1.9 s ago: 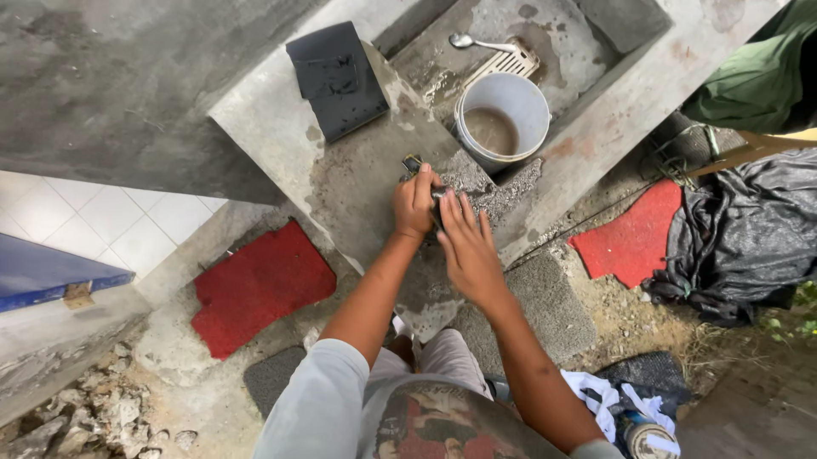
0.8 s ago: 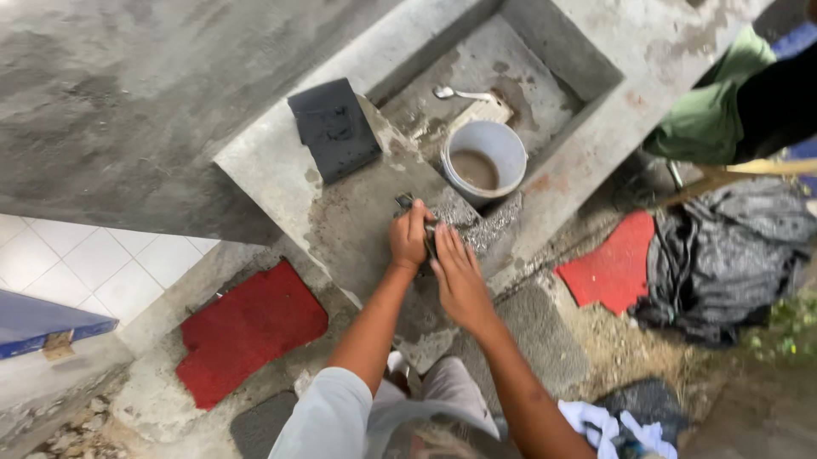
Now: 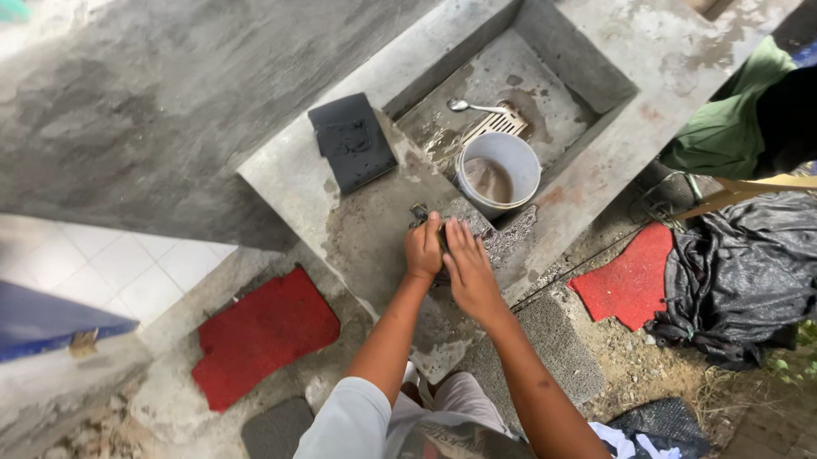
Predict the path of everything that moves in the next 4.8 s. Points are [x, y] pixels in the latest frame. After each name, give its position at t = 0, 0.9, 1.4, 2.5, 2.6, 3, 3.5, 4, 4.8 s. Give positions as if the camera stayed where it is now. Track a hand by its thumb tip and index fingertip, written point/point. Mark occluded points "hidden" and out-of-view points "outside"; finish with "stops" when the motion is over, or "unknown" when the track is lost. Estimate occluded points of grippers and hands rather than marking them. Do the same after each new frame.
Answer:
dark metal carburetor-like part: [442, 245] [445, 256] [444, 252] [419, 246] [413, 254] [423, 299] [438, 262] stops
small black sandpaper piece: hidden hidden hidden [528, 265] [527, 266] [518, 271] [530, 275] [564, 275] [558, 253]
left hand: [432, 215]/[445, 227] [428, 219]/[444, 236] [430, 213]/[448, 229] [329, 222]/[356, 234] [322, 247]/[344, 247] [330, 272]/[353, 280] [392, 228]/[361, 239] [317, 320]/[309, 328] [297, 420]/[308, 434]
right hand: [449, 267]/[450, 233] [450, 281]/[453, 245] [452, 277]/[454, 242] [529, 265]/[524, 257] [528, 265]/[524, 258] [518, 274]/[514, 268] [533, 276]/[531, 271] [564, 274]/[559, 265] [561, 268]/[560, 249]

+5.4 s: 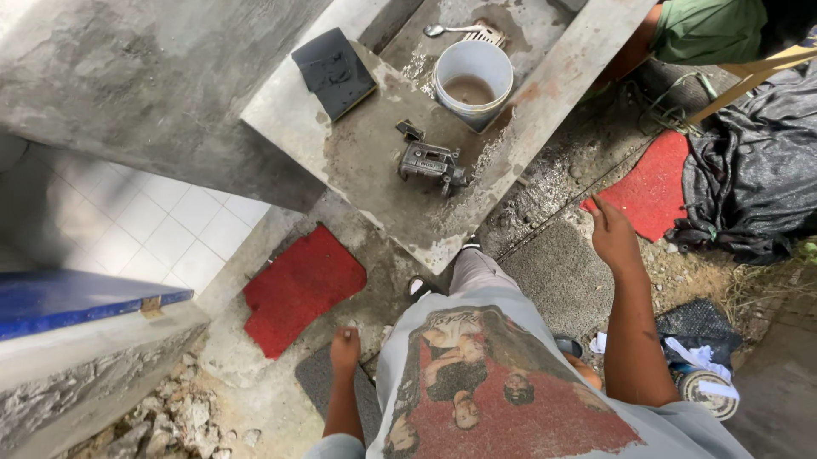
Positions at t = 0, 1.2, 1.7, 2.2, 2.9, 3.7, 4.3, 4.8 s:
dark metal carburetor-like part: [430, 164] [441, 194] [443, 181] [442, 169] [425, 175] [437, 171] [430, 174] [431, 175]
small black sandpaper piece: [594, 203] [460, 110] [462, 109] [464, 108] hidden hidden hidden hidden
left hand: [358, 315]/[353, 316] [420, 237]/[415, 227] [433, 219]/[425, 197] [429, 196]/[427, 174] [420, 183]/[417, 163] [428, 183]/[424, 163] stops
right hand: [595, 209]/[595, 193] [463, 111]/[460, 110] [461, 138]/[459, 138] [468, 108]/[456, 97] [441, 182]/[437, 149] [464, 161]/[459, 142] [461, 177]/[438, 151] [464, 187]/[443, 156]

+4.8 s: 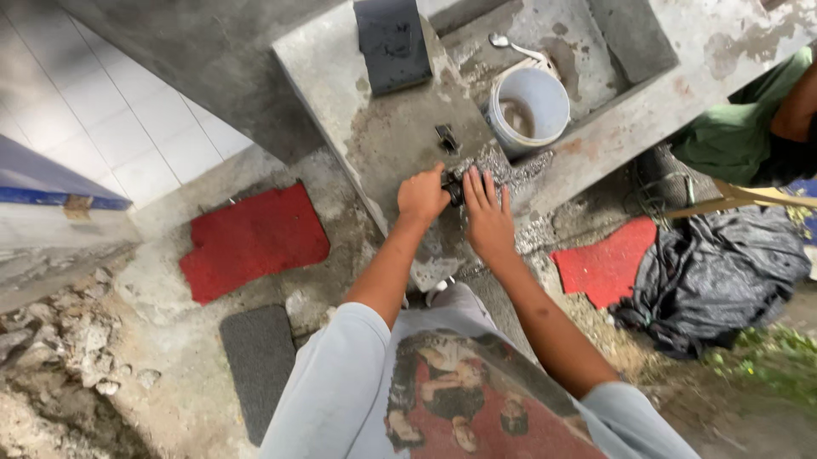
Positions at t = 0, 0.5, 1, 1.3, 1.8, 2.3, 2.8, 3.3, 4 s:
dark metal carburetor-like part: [453, 187] [450, 188] [447, 186] [451, 187] [451, 185] [445, 168] stops
left hand: [440, 189]/[441, 172] [434, 192]/[438, 170] [435, 190]/[438, 163] [434, 191]/[437, 166] [440, 194]/[439, 166] [435, 167]/[435, 141] stops
right hand: [474, 208]/[467, 170] [471, 211]/[465, 174] [469, 211]/[466, 179] [475, 216]/[469, 180] [466, 219]/[463, 181] [467, 191]/[465, 152] [469, 187]/[463, 145] [464, 187]/[466, 149] [464, 188]/[469, 152]

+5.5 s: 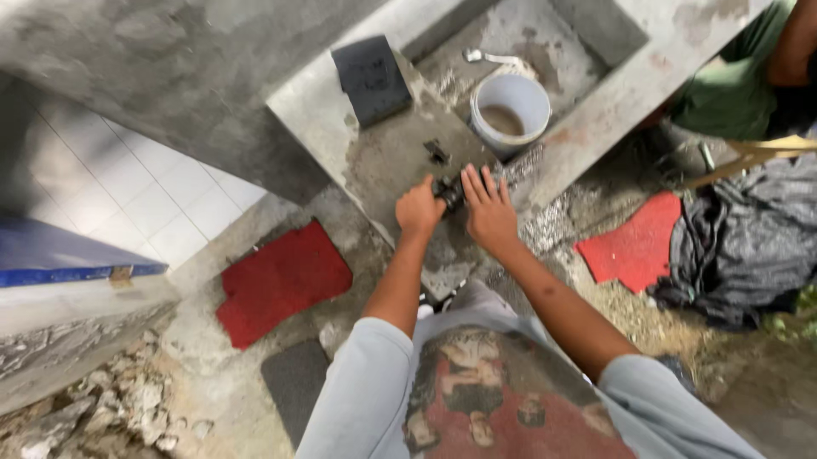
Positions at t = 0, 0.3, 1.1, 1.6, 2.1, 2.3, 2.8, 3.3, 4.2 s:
dark metal carburetor-like part: [448, 193] [449, 192] [449, 191] [451, 195] [445, 202] [443, 204] [438, 202] [435, 206] [437, 239]
left hand: [438, 197]/[432, 178] [437, 197]/[432, 180] [437, 196]/[431, 177] [436, 201]/[431, 183] [434, 205]/[427, 184] [429, 209]/[424, 190] [429, 207]/[421, 192] [421, 211]/[418, 192] [420, 247]/[414, 232]
right hand: [469, 213]/[464, 180] [468, 209]/[470, 176] [453, 201]/[463, 184] [452, 210]/[463, 183] [436, 220]/[463, 198] [422, 219]/[467, 182] [429, 208]/[465, 190] [442, 229]/[458, 192] [481, 146]/[486, 141]

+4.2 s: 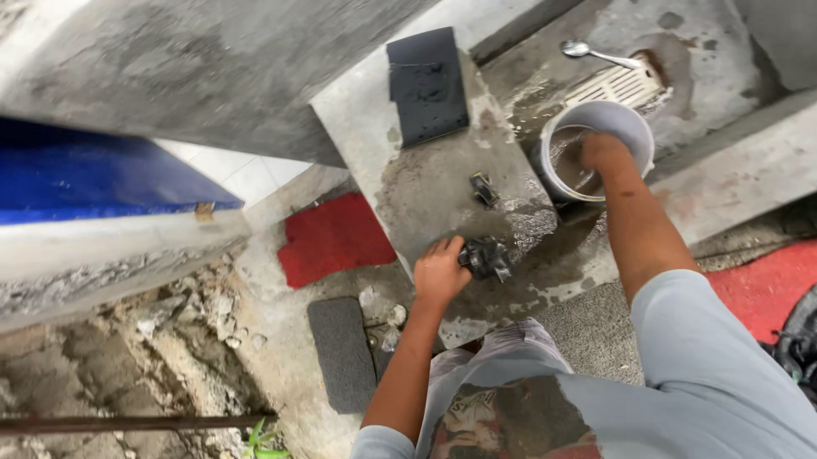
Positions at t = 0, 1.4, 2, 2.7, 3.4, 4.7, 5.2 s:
dark metal carburetor-like part: [483, 259] [530, 226] [515, 209] [451, 161] [438, 218] [500, 257] [481, 225]
small black sandpaper piece: hidden [557, 223] [580, 287] [608, 284] [597, 282] [607, 279] [595, 283]
left hand: [462, 262]/[459, 246] [504, 231]/[506, 210] [494, 210]/[496, 188] [465, 209]/[455, 182] [434, 256]/[430, 245] [503, 290]/[495, 277] [478, 231]/[467, 229]
right hand: [569, 153]/[580, 146] [553, 226]/[549, 211] [579, 287]/[583, 277] [611, 279]/[609, 280] [600, 277]/[599, 270] [606, 272]/[609, 267] [596, 280]/[596, 273]

